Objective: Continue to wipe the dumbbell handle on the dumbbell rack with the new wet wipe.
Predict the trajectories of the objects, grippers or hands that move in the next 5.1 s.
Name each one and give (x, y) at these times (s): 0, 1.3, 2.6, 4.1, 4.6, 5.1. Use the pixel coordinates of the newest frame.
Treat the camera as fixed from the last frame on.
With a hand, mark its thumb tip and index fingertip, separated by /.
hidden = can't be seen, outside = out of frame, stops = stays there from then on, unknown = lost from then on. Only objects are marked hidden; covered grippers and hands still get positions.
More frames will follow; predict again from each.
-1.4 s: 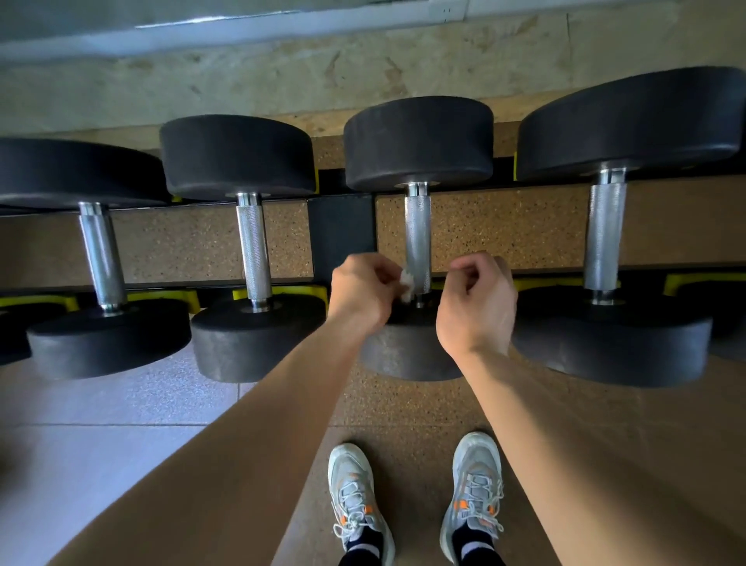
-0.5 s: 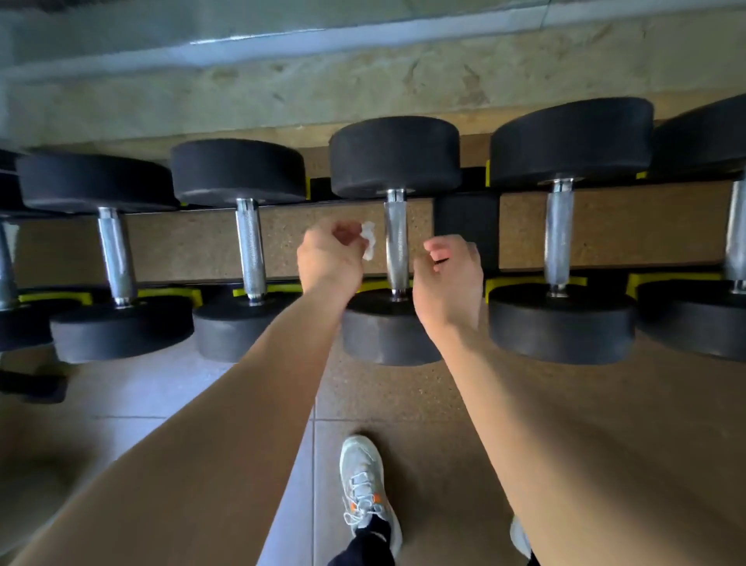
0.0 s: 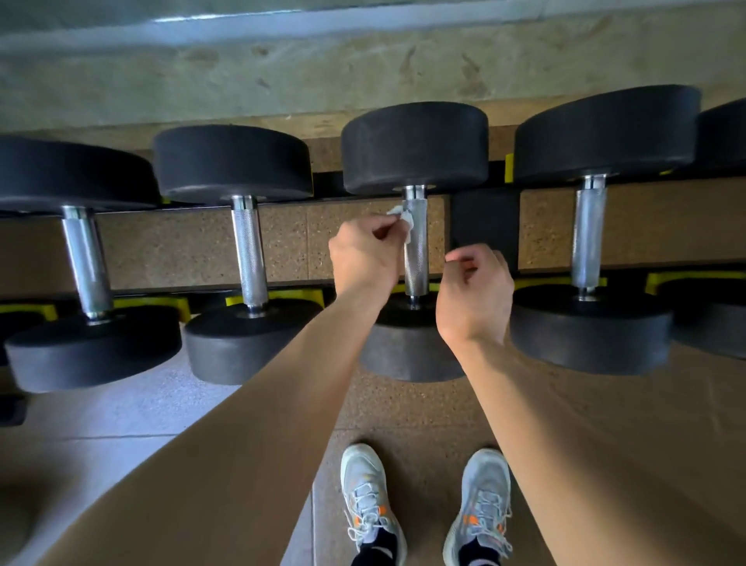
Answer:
small white wet wipe: (403, 219) (405, 280) (412, 275) (427, 235) (415, 227) (415, 241)
left hand: (400, 216)/(399, 217) (398, 271)/(400, 271) (412, 264)/(408, 264) (406, 253)/(414, 249) (385, 254)/(394, 249) (384, 253)/(392, 249)
right hand: (459, 264)/(446, 260) (457, 266)/(441, 266) (457, 266)/(443, 268) (434, 238)/(434, 229) (423, 232)/(420, 224) (425, 244)/(422, 241)

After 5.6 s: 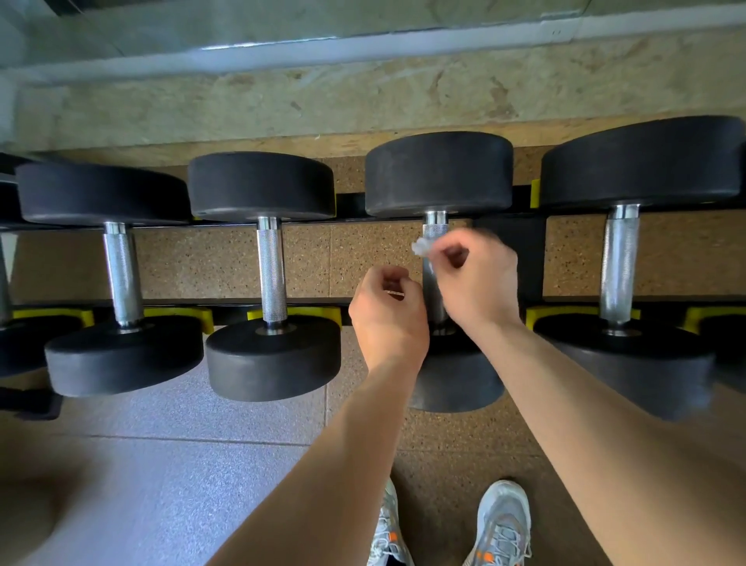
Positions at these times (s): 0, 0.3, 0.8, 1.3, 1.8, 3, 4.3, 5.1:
small white wet wipe: (422, 246) (422, 277) (424, 229) (429, 272) (431, 308) (442, 253) (427, 251) (420, 311)
left hand: (402, 278)/(410, 274) (403, 277)/(408, 274) (402, 277)/(408, 274) (403, 278)/(410, 274) (401, 279)/(407, 274) (402, 278)/(411, 275) (425, 245)/(421, 239) (410, 307)/(415, 307)
right hand: (435, 253)/(432, 251) (436, 283)/(433, 279) (437, 238)/(436, 235) (443, 278)/(439, 276) (435, 311)/(438, 309) (447, 254)/(447, 249) (490, 308)/(467, 300) (485, 303)/(466, 305)

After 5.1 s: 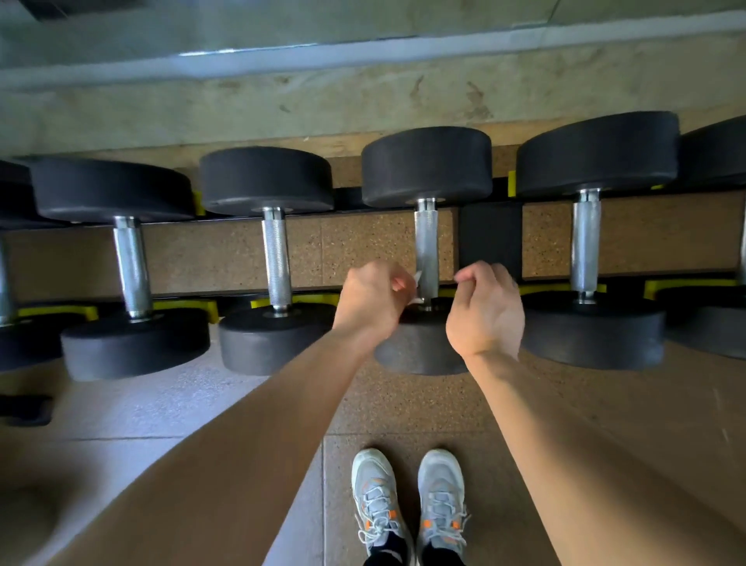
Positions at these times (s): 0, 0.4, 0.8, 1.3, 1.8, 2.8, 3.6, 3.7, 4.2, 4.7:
small white wet wipe: (416, 288) (275, 293) (262, 237) (272, 279) (274, 275) (281, 247) (280, 285) (278, 264) (272, 284) (275, 238)
left hand: (407, 285)/(411, 285) (263, 269)/(262, 268) (259, 239)/(255, 231) (269, 277)/(270, 276) (270, 259)/(270, 257) (278, 237)/(270, 231) (275, 273)/(277, 273) (275, 254)/(273, 249) (271, 277)/(267, 277) (250, 263)/(252, 267)
right hand: (473, 277)/(456, 281) (332, 291)/(326, 288) (307, 288)/(294, 288) (310, 292)/(294, 293) (309, 291)/(293, 295) (306, 291)/(295, 298) (305, 291)/(292, 299) (305, 291)/(294, 299) (278, 282)/(264, 276) (275, 246)/(277, 239)

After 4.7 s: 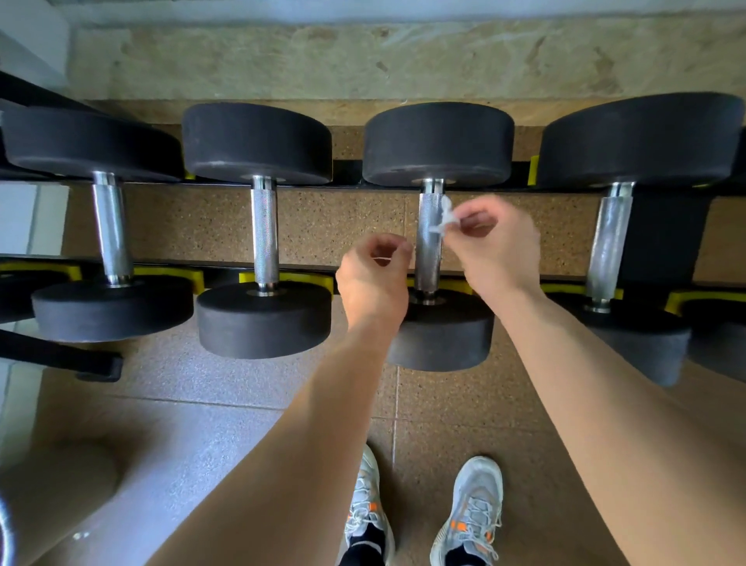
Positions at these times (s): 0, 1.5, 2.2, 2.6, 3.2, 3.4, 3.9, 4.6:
small white wet wipe: (445, 215) (423, 248) (413, 229) (424, 236) (445, 212) (445, 267) (436, 280) (424, 222)
left hand: (403, 241)/(407, 246) (382, 244)/(392, 254) (380, 245)/(392, 256) (381, 245)/(392, 255) (381, 247)/(395, 256) (381, 247)/(395, 253) (403, 246)/(410, 242) (424, 206)/(424, 201)
right hand: (443, 224)/(447, 216) (427, 254)/(428, 252) (415, 242)/(420, 246) (428, 235)/(429, 231) (448, 218)/(444, 208) (447, 266)/(440, 263) (439, 278)/(438, 276) (468, 274)/(449, 271)

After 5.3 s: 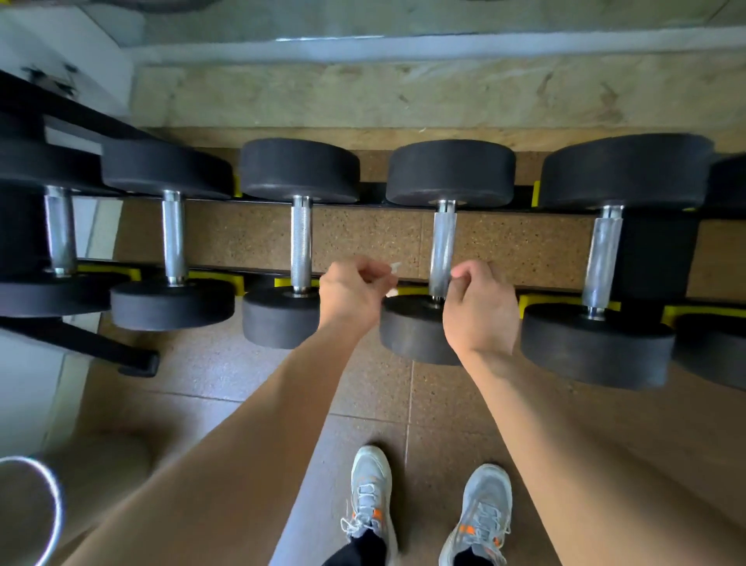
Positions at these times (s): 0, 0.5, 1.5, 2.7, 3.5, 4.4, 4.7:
small white wet wipe: (392, 280) (268, 250) (296, 237) (293, 246) (300, 248) (304, 214) (308, 243)
left hand: (394, 275)/(390, 272) (264, 244)/(263, 241) (298, 239)/(296, 233) (295, 247)/(291, 246) (298, 245)/(295, 240) (305, 203)/(301, 202) (307, 235)/(301, 236)
right hand: (464, 274)/(454, 274) (317, 267)/(314, 266) (334, 275)/(319, 275) (332, 274)/(320, 278) stops

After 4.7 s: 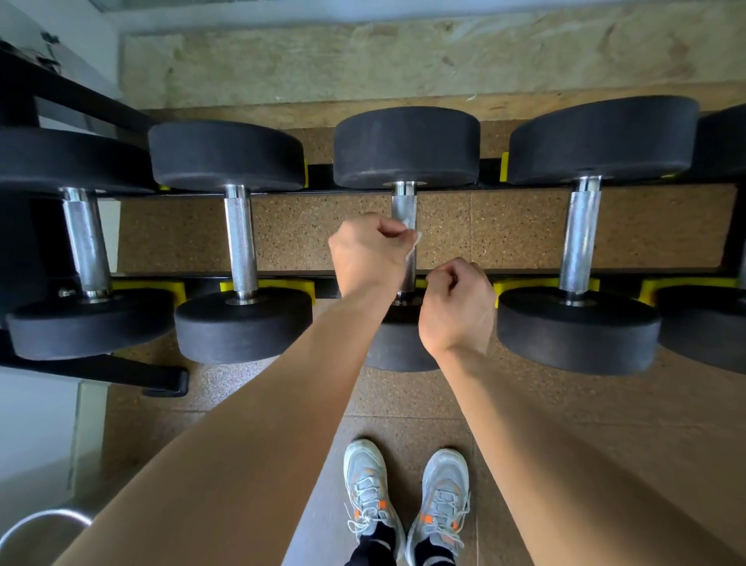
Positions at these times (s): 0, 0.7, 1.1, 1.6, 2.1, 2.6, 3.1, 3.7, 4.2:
small white wet wipe: (416, 239) (407, 217) (409, 258) (411, 260) (405, 217) (408, 274) (406, 289) (413, 248) (420, 229)
left hand: (414, 230)/(406, 232) (406, 213)/(397, 212) (412, 250)/(402, 251) (411, 266)/(409, 260) (359, 253)/(366, 248) (358, 255)/(366, 258) stops
right hand: (449, 275)/(436, 285) (447, 275)/(432, 284) (447, 276)/(430, 283) (406, 266)/(398, 265) (404, 216)/(403, 207) (403, 276)/(414, 270) (399, 289)/(410, 283) (411, 246)/(413, 244) (420, 229)/(418, 221)

